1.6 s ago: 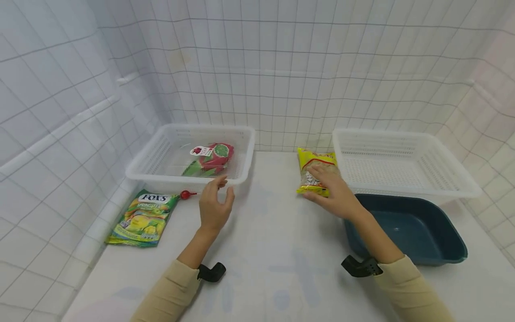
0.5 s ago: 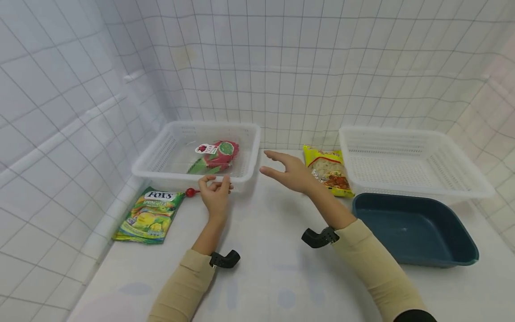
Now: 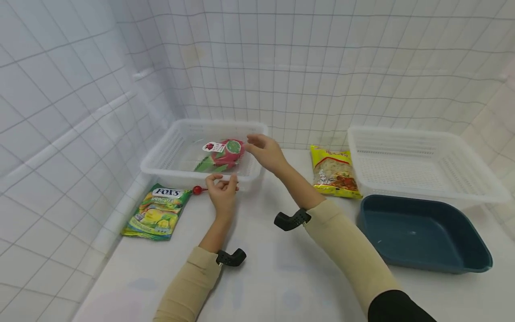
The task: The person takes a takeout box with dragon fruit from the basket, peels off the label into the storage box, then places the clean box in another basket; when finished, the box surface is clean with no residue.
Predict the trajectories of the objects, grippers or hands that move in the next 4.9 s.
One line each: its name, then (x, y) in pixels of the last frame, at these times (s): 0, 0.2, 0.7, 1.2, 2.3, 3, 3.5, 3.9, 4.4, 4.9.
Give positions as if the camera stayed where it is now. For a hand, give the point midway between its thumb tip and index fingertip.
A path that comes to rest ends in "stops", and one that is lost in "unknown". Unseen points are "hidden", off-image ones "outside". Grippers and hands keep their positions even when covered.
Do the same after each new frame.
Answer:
clear takeout box with dragon fruit: (214, 155) (214, 155) (214, 155) (214, 154) (209, 153) (209, 152) (209, 149) (213, 142) (227, 137) (244, 136)
white and red fruit label: (214, 148) (214, 148) (214, 148) (214, 147) (209, 146) (209, 144) (210, 138) (215, 129) (229, 124) (246, 122)
right hand: (238, 141) (235, 139) (226, 144) (229, 151) (228, 151) (230, 148) (235, 144) (241, 137) (258, 132) (275, 131)

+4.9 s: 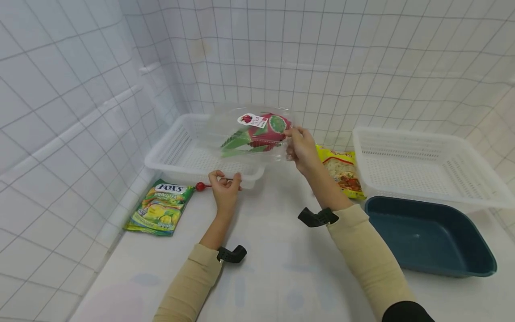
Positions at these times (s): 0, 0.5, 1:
clear takeout box with dragon fruit: (250, 133) (272, 135) (289, 139)
white and red fruit label: (253, 120) (275, 122) (292, 125)
right hand: (280, 129) (303, 134) (320, 137)

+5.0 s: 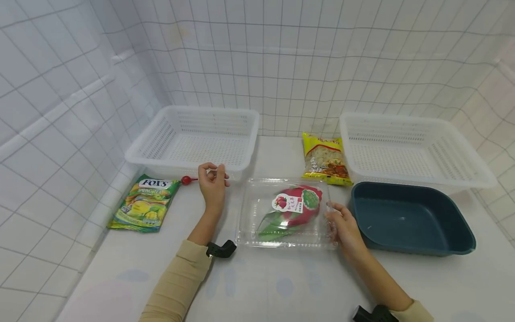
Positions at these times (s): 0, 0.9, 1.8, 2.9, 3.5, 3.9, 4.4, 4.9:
white and red fruit label: (288, 203) (287, 201) (287, 202) (284, 203) (284, 204) (285, 202) (290, 196) (311, 192)
left hand: (212, 167) (238, 183) (238, 200) stops
right hand: (320, 207) (321, 210) (297, 198) (292, 203) (290, 197) (291, 195) (296, 188) (320, 183)

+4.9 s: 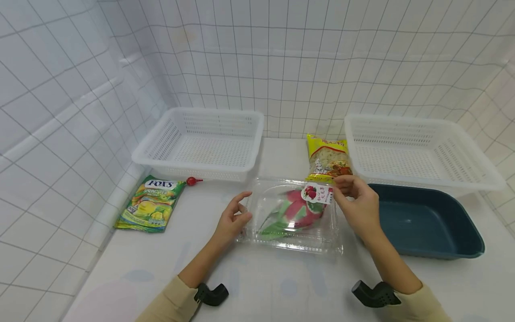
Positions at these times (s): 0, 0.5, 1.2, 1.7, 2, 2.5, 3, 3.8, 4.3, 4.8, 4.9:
white and red fruit label: (316, 193) (336, 198) (360, 203) (380, 203) (384, 211) (381, 224) (376, 226) stops
right hand: (325, 184) (346, 189) (371, 197) (390, 199) (394, 204) (386, 214) (382, 209) (382, 208) (382, 208) (393, 201) (403, 198)

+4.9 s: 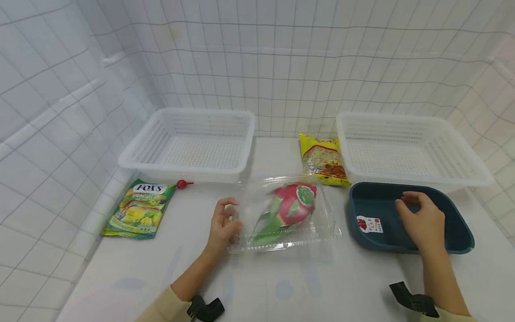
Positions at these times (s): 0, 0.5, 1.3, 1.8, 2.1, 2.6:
clear takeout box with dragon fruit: (284, 210) (292, 195) (312, 179) (330, 161) (346, 151) (362, 135)
left hand: (231, 214) (233, 198) (254, 177) (273, 157) (285, 143) (303, 127)
right hand: (395, 196) (423, 177) (419, 179) stops

